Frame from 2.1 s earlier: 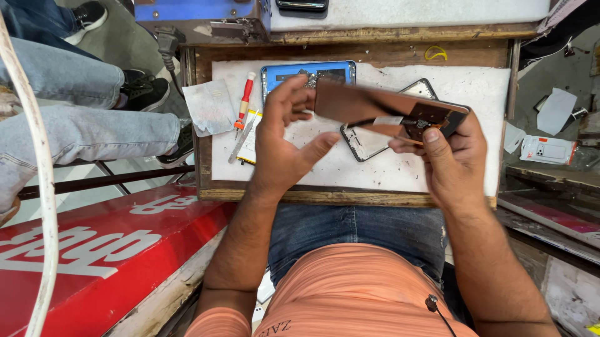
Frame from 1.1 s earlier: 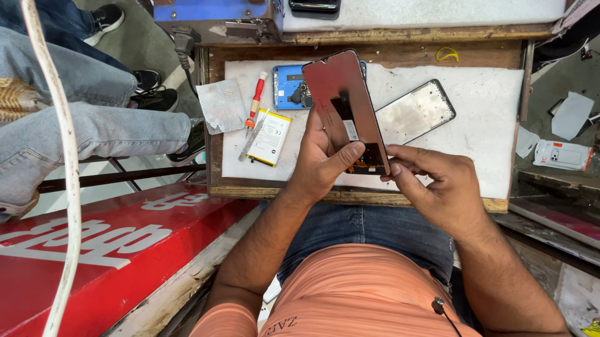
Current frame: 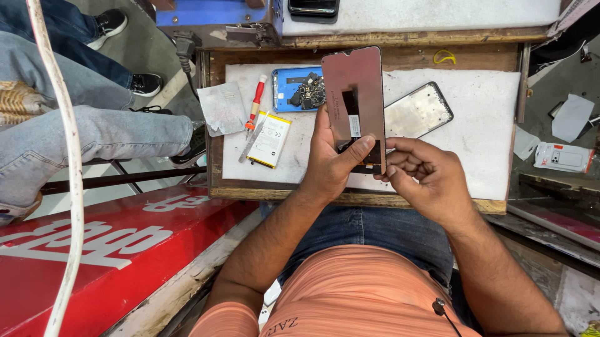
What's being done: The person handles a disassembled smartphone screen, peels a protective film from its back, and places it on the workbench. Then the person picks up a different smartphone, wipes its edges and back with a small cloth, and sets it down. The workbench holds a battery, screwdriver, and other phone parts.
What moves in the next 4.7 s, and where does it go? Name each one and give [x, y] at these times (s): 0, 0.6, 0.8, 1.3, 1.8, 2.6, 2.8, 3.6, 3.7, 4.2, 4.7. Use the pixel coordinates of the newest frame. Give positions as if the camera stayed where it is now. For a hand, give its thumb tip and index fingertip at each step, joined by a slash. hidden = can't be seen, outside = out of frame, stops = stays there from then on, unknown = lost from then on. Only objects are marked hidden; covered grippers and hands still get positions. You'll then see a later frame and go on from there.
phone screen panel with copper back: [356, 110] [357, 113] [358, 114] [355, 112] [369, 123] [370, 123] [367, 122] [370, 121] stops
left hand: [368, 139]/[353, 102] [369, 142]/[356, 108] [371, 144]/[356, 109] [368, 141]/[354, 107] [379, 153]/[364, 112] [378, 154]/[367, 114] [376, 152]/[364, 112] [379, 151]/[368, 112] stops
right hand: [392, 168]/[385, 144] [391, 167]/[385, 146] [392, 159]/[386, 145] [390, 165]/[383, 143] [399, 146]/[388, 148] [398, 158]/[391, 148] [396, 166]/[391, 142] [398, 151]/[389, 142] stops

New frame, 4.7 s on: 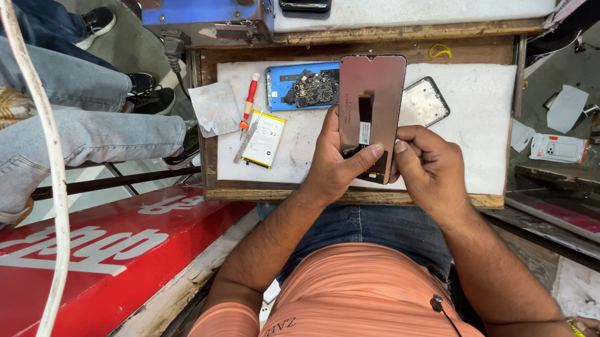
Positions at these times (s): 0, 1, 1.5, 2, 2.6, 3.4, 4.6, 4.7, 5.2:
phone screen panel with copper back: [369, 118] [366, 117] [366, 116] [365, 118] [363, 116] [363, 114] [352, 111] [354, 111] [350, 107]
left hand: [377, 149]/[366, 108] [373, 146]/[362, 104] [373, 146]/[363, 106] [374, 147]/[363, 107] [370, 143]/[361, 105] [371, 143]/[360, 103] [365, 141]/[351, 106] [365, 141]/[352, 104] [363, 135]/[350, 102]
right hand: [397, 144]/[386, 135] [392, 150]/[383, 136] [394, 152]/[383, 135] [392, 157]/[383, 136] [390, 164]/[382, 135] [399, 154]/[386, 135] [386, 152]/[378, 131] [387, 150]/[379, 132] [396, 157]/[383, 135]

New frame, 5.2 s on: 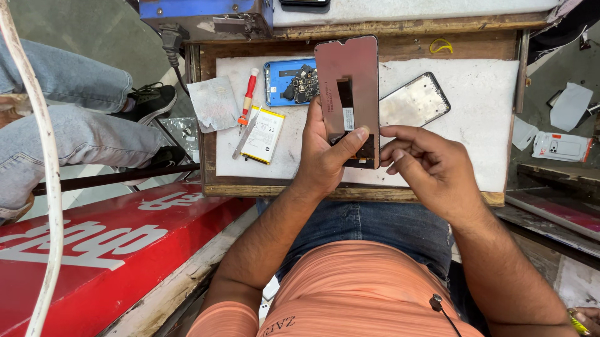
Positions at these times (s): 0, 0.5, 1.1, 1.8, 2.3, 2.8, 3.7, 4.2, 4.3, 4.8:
phone screen panel with copper back: [350, 103] [348, 103] [341, 74] [294, 87] stops
dark blue smartphone: hidden hidden hidden outside hidden hidden [454, 128] [450, 117] [443, 122] [446, 121]
thin grey card with black and yellow reverse: [214, 104] [214, 104] [214, 104] [214, 104] [214, 104] [214, 104] [214, 104] [214, 104] [213, 104] [228, 146]
left hand: [362, 131]/[349, 98] [361, 133]/[347, 103] [328, 100]/[323, 79] [270, 57]/[255, 29] unknown
right hand: [396, 154]/[383, 131] [415, 141]/[400, 148] [394, 144]/[394, 143] [391, 146]/[385, 154] [388, 149]/[381, 158] [382, 146]/[380, 142] [429, 117]/[493, 95] [415, 117]/[473, 102] [409, 125]/[461, 110] [396, 132]/[453, 121]

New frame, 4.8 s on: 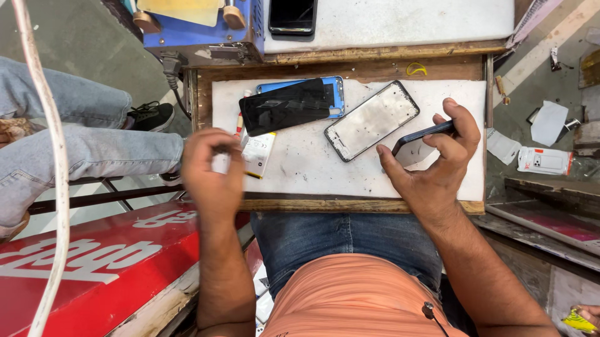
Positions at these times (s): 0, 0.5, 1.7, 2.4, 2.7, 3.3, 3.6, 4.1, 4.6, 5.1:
dark blue smartphone: [424, 136] [421, 140] [420, 151] [415, 160] [429, 149] [420, 143] [424, 137] [430, 137] stops
thin grey card with black and yellow reverse: [221, 159] [341, 159] [372, 173] [367, 182] [325, 158] [345, 174] [380, 174] [395, 170] [395, 168] [398, 167]
left hand: [236, 145]/[230, 142] [338, 158]/[333, 150] [392, 165]/[395, 155] [379, 175]/[381, 165] [330, 161]/[324, 149] [361, 173]/[352, 167] [385, 176]/[383, 162] [395, 160]/[398, 153] [390, 161]/[395, 152] [394, 157]/[398, 151]
right hand: [381, 147]/[430, 135] [380, 150]/[423, 139] [387, 159]/[426, 149] [423, 169]/[437, 157] [403, 158]/[450, 146] [446, 127]/[476, 120] [462, 125]/[478, 122] [474, 140]/[477, 130] stops

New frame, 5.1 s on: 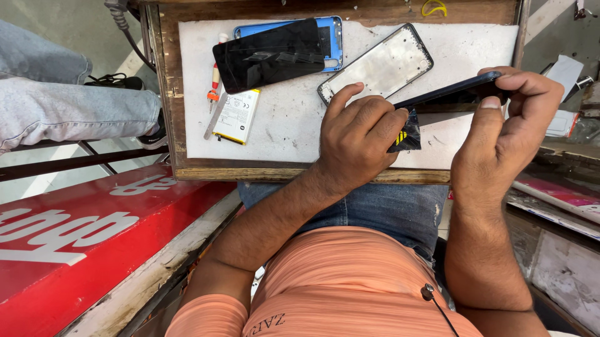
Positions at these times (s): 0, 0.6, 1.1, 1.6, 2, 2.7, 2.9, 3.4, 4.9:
dark blue smartphone: [443, 97] [445, 100] [447, 102] [448, 100] [437, 102] [432, 103] [429, 105] [389, 101] [411, 116]
thin grey card with black and yellow reverse: [404, 132] [403, 135] [405, 132] [407, 128] [381, 132] [425, 133] [401, 124] [338, 125] [345, 148]
left hand: [397, 120]/[403, 113] [401, 119]/[402, 116] [402, 116]/[404, 113] [402, 118]/[406, 107] [391, 133]/[395, 104] [427, 123]/[419, 113] [416, 123]/[408, 107] [344, 126]/[349, 113] [356, 143]/[357, 133]
right hand: [494, 105]/[502, 90] [498, 107]/[507, 92] [496, 109]/[507, 92] [492, 108]/[505, 89] [478, 106]/[490, 94] [461, 118]/[471, 98] [433, 116]/[459, 96] [345, 129]/[419, 88] [428, 128]/[449, 90]

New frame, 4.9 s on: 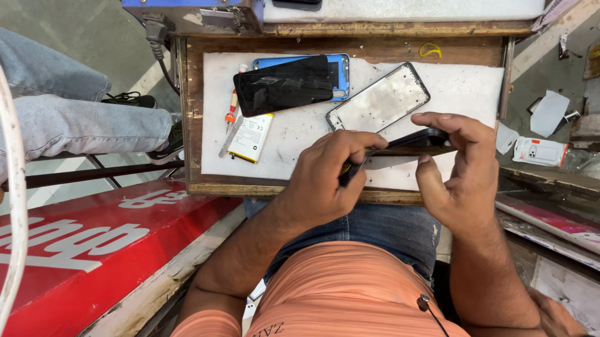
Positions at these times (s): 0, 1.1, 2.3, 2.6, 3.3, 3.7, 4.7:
dark blue smartphone: [411, 143] [417, 151] [425, 142] [425, 142] [427, 144] [427, 145] [420, 140]
thin grey card with black and yellow reverse: [350, 169] hidden hidden hidden hidden [325, 143] [402, 183]
left hand: [360, 166]/[362, 156] [408, 151]/[406, 143] [371, 158]/[366, 154] [383, 151]/[376, 145] [382, 156]/[377, 149] [335, 139]/[337, 123] [390, 162]/[388, 158]
right hand: [426, 154]/[444, 122] [440, 157]/[446, 136] [437, 141]/[452, 124] [429, 149]/[442, 130] [431, 156]/[425, 149] [431, 153]/[425, 145] [448, 150]/[431, 138]

